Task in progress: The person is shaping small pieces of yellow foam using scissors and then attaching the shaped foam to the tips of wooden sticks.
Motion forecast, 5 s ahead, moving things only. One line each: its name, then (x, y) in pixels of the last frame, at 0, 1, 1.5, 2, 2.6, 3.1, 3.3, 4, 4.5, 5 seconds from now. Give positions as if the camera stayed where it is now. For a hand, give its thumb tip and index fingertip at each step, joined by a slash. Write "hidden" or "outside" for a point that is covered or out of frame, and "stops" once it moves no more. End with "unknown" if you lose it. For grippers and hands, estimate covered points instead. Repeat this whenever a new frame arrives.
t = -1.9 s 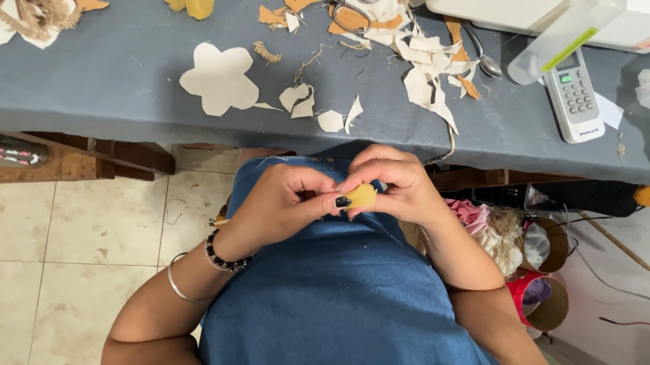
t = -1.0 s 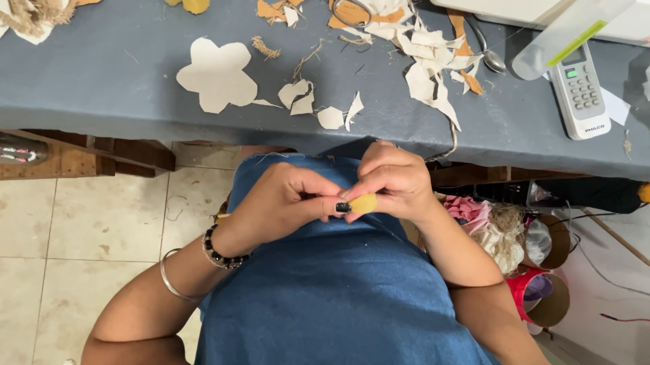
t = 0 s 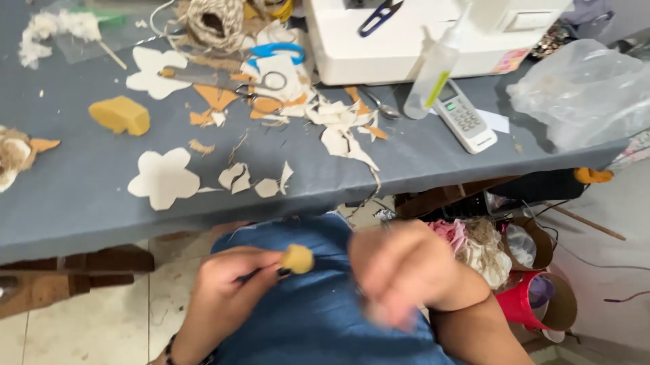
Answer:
wooden stick with yellow foam tip: (296, 260) (236, 277) (244, 274) (225, 275) (238, 267) (253, 267) (260, 265) (388, 203) (389, 193) (388, 205)
left hand: (278, 268)/(285, 260) (223, 285)/(227, 274) (231, 282)/(234, 268) (213, 287)/(214, 271) (224, 280)/(226, 268) (236, 278)/(238, 270) (246, 276)/(247, 265) (370, 204)/(361, 223) (374, 196)/(378, 202) (374, 202)/(371, 213)
right hand: (397, 331)/(365, 310) (452, 241)/(450, 251) (444, 98)/(436, 92) outside (362, 103)/(364, 100) (398, 114)/(397, 115) (374, 165)/(374, 169) (371, 241)/(361, 239) (385, 249)/(389, 256) (382, 262)/(391, 265)

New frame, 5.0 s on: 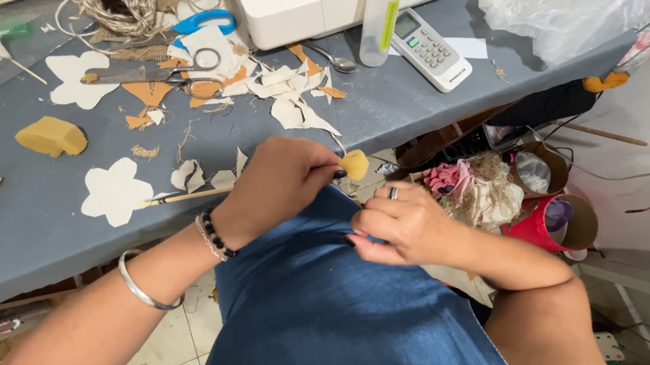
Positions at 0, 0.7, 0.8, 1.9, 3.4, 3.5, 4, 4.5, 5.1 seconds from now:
wooden stick with yellow foam tip: (352, 165) (368, 154) (367, 153) (381, 131) (357, 122) (362, 122) (380, 149) (366, 128) (360, 147)
left hand: (336, 166)/(336, 178) (319, 171)/(352, 160) (322, 171)/(346, 168) (351, 140)/(348, 146) (328, 135)/(333, 144) (326, 134)/(332, 147) (328, 145)/(352, 147) (335, 138)/(337, 143) (319, 151)/(329, 157)
right hand: (352, 228)/(364, 228) (362, 167)/(361, 173) (357, 177)/(355, 176) (367, 167)/(360, 171) (381, 141)/(367, 147) (387, 152)/(371, 156) (376, 107)/(365, 112) (385, 152)/(368, 151) (397, 113)/(375, 110)

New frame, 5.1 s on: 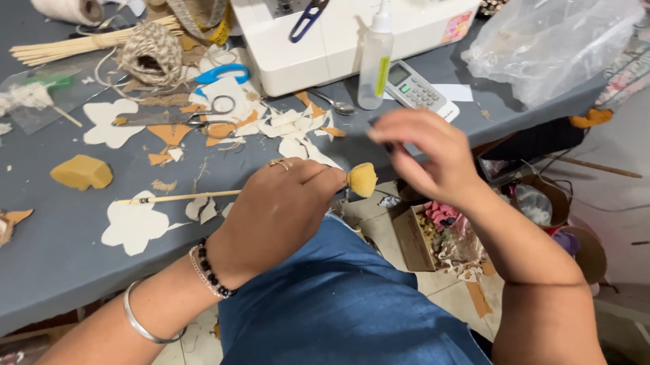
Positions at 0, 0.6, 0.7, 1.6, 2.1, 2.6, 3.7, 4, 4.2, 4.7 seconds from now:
wooden stick with yellow foam tip: (361, 179) (353, 187) (350, 179) (316, 163) (304, 130) (296, 116) (318, 148) (286, 102) (296, 107) (287, 105)
left hand: (323, 183)/(333, 188) (328, 186)/(315, 206) (316, 188)/(322, 201) (286, 177)/(291, 184) (283, 148)/(286, 177) (273, 137)/(271, 153) (289, 159)/(300, 180) (268, 121)/(268, 148) (277, 129)/(285, 154) (266, 123)/(256, 146)
right hand: (392, 150)/(373, 147) (360, 190)/(355, 176) (358, 185)/(351, 177) (317, 118)/(322, 131) (321, 148)/(334, 147) (295, 140)/(297, 138) (310, 125)/(312, 123) (309, 119)/(297, 121) (313, 127)/(329, 129) (292, 122)/(294, 120)

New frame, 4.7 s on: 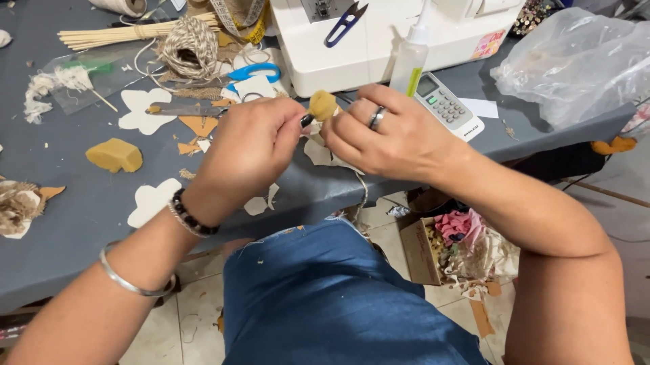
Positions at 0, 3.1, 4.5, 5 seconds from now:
wooden stick with yellow foam tip: (321, 106) (289, 200) (193, 281) (201, 288)
left hand: (300, 122)/(287, 143) (268, 262)/(292, 282) (153, 287)/(170, 265) (153, 307)/(157, 297)

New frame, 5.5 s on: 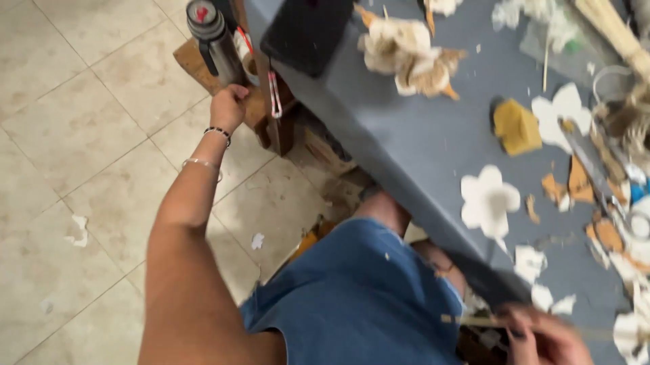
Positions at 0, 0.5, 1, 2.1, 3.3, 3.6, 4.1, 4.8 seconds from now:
wooden stick with yellow foam tip: (538, 326) (571, 330) (608, 334) outside outside outside outside (556, 132)
left hand: (238, 96)/(247, 92) (248, 70)/(239, 72) (249, 63)/(240, 68) outside outside outside outside outside

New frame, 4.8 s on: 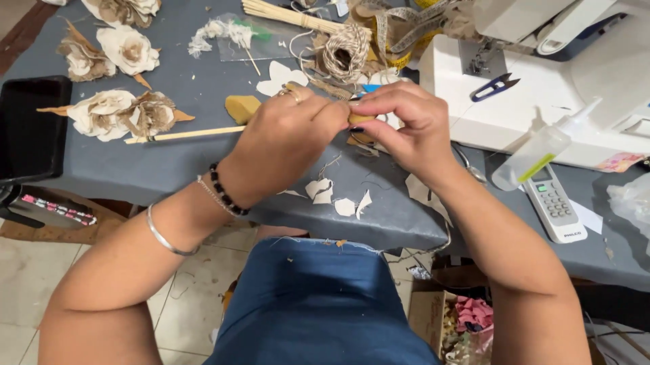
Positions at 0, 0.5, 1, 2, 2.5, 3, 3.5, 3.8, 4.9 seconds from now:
wooden stick with yellow foam tip: (234, 130) (212, 153) (283, 83) (204, 150) (175, 232) (189, 246) (114, 156) (251, 74) (273, 86)
yellow foam chunk: (242, 107) (242, 107) (242, 107) (242, 107) (242, 107) (242, 107) (263, 113) (395, 71) (414, 69)
left hand: (344, 112)/(332, 121) (341, 129)/(319, 132) (287, 75)/(298, 73) (302, 186)/(316, 145) (276, 210)/(282, 210) (288, 239)/(296, 235) (237, 140)/(243, 142) (372, 90)/(360, 87) (376, 77)/(395, 64)
right hand: (355, 121)/(356, 105) (351, 126)/(357, 111) (385, 81)/(373, 64) (328, 149)/(319, 145) (307, 210)/(302, 198) (331, 228)/(328, 223) (293, 107)/(283, 100) (425, 67)/(410, 56) (438, 72)/(444, 55)

